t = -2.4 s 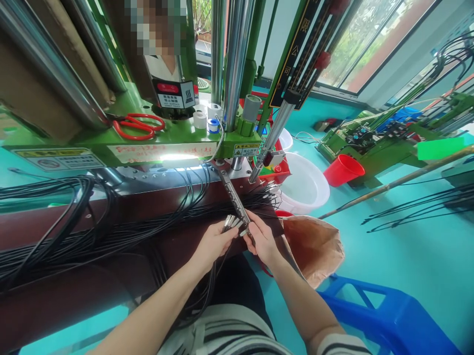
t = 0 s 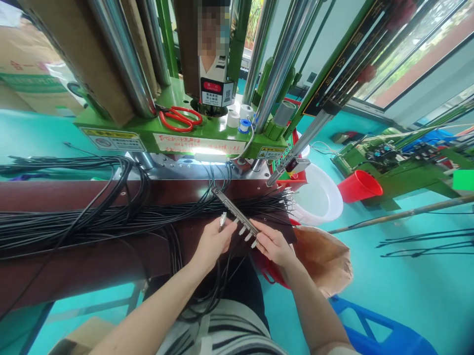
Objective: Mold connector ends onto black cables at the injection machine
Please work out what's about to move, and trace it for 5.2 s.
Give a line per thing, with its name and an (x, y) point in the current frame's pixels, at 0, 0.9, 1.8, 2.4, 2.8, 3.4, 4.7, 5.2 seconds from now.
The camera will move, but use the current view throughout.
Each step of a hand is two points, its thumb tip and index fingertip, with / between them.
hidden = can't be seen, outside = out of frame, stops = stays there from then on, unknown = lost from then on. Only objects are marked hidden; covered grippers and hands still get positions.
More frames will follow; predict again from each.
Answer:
slotted metal fixture bar: (237, 213) (236, 214) (234, 218) (230, 224) (230, 224) (227, 227) (218, 191) (226, 190)
bunch of black cables with metal plugs: (225, 258) (224, 260) (225, 262) (223, 263) (222, 265) (220, 267) (219, 213) (225, 208)
left hand: (237, 222)/(230, 231) (227, 219)/(225, 231) (226, 222)/(223, 233) (213, 219)/(210, 231) (215, 224)/(209, 232) (214, 224)/(207, 233) (194, 189)/(197, 191) (197, 186)/(200, 191)
right hand: (257, 234)/(249, 220) (258, 232)/(247, 222) (255, 234)/(246, 223) (255, 238)/(245, 228) (254, 238)/(244, 227) (253, 242)/(243, 229) (241, 188)/(236, 188) unknown

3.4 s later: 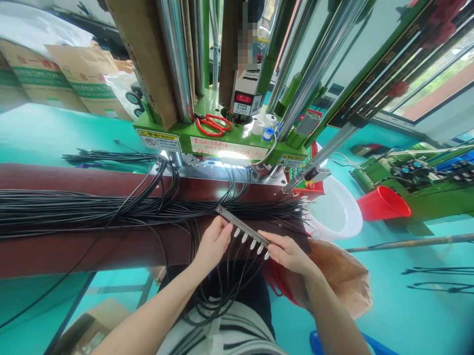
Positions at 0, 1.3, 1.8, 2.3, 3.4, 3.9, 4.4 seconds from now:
slotted metal fixture bar: (244, 228) (238, 192) (245, 193) stops
bunch of black cables with metal plugs: (234, 266) (237, 214) (243, 210) stops
bunch of black cables with molded ends: (237, 186) (237, 186) (237, 186) (237, 186) (237, 169) (235, 165) (233, 168)
left hand: (234, 223)/(226, 231) (219, 189)/(220, 191) (220, 186)/(221, 191) (220, 186)/(221, 191) (230, 171)/(233, 169) (231, 165)/(231, 165) (233, 165)/(237, 167)
right hand: (268, 246)/(259, 232) (259, 192)/(254, 192) unknown

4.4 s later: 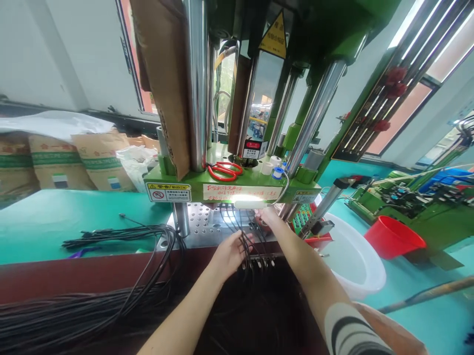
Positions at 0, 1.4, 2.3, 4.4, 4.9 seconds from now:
slotted metal fixture bar: (263, 256) (263, 256) (249, 263) hidden hidden
bunch of black cables with metal plugs: (259, 278) (259, 278) (261, 293) (243, 238) (243, 234)
bunch of black cables with molded ends: (242, 235) (41, 227) hidden hidden hidden
left hand: (240, 230)/(245, 232) (21, 204)/(51, 213) (249, 329)/(246, 317) (250, 220)/(251, 224) (240, 219)/(237, 222)
right hand: (257, 194)/(253, 197) (281, 243)/(279, 240) (282, 262)/(270, 259) unknown

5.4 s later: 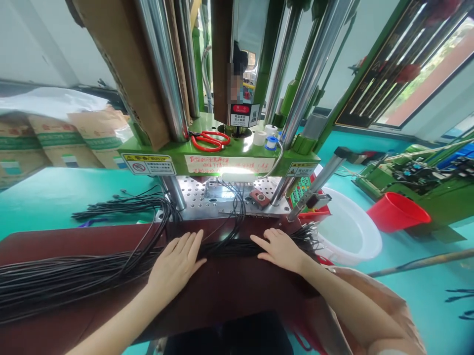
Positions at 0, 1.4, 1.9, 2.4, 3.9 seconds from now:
left hand: (202, 258)/(203, 235) (217, 191)/(218, 188) (227, 187)/(225, 185) (224, 187)/(224, 188) (234, 190)/(232, 187)
right hand: (259, 256)/(252, 236) (248, 188)/(247, 190) (241, 185)/(240, 186) (241, 183)/(239, 182) unknown

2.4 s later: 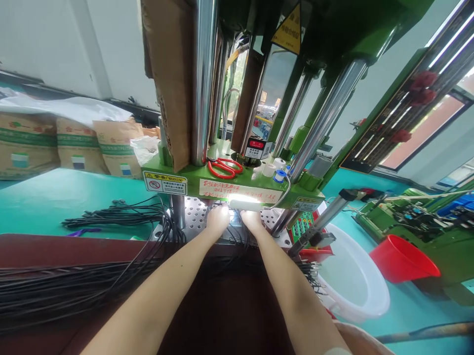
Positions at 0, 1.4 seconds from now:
left hand: (226, 211)/(226, 211) (235, 215)/(234, 211)

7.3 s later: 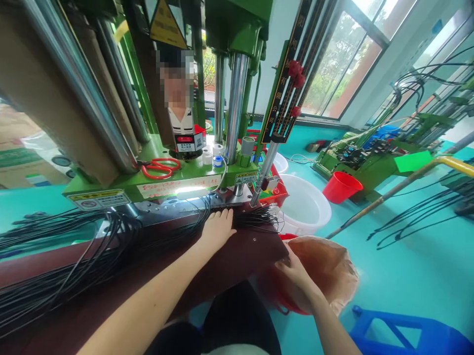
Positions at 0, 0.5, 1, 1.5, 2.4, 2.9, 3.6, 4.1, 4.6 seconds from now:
bunch of black cables with metal plugs: hidden (226, 214) (227, 214) (227, 232) (222, 200) (240, 210) (219, 282) (229, 273) (223, 254)
left hand: (234, 228)/(233, 213) (233, 218)/(228, 219) (229, 216)/(230, 213) (222, 236)/(222, 235) (224, 210)/(222, 211) (235, 217)/(228, 219) (218, 332)/(223, 317) (239, 250)/(243, 263) (231, 237)/(234, 243)
right hand: (278, 260)/(277, 243) (291, 247)/(286, 237) (231, 257)/(225, 248) (235, 234)/(233, 222) (243, 218)/(243, 219) (258, 210)/(259, 211) (208, 283)/(193, 292) (220, 241)/(205, 234) (222, 216)/(215, 214)

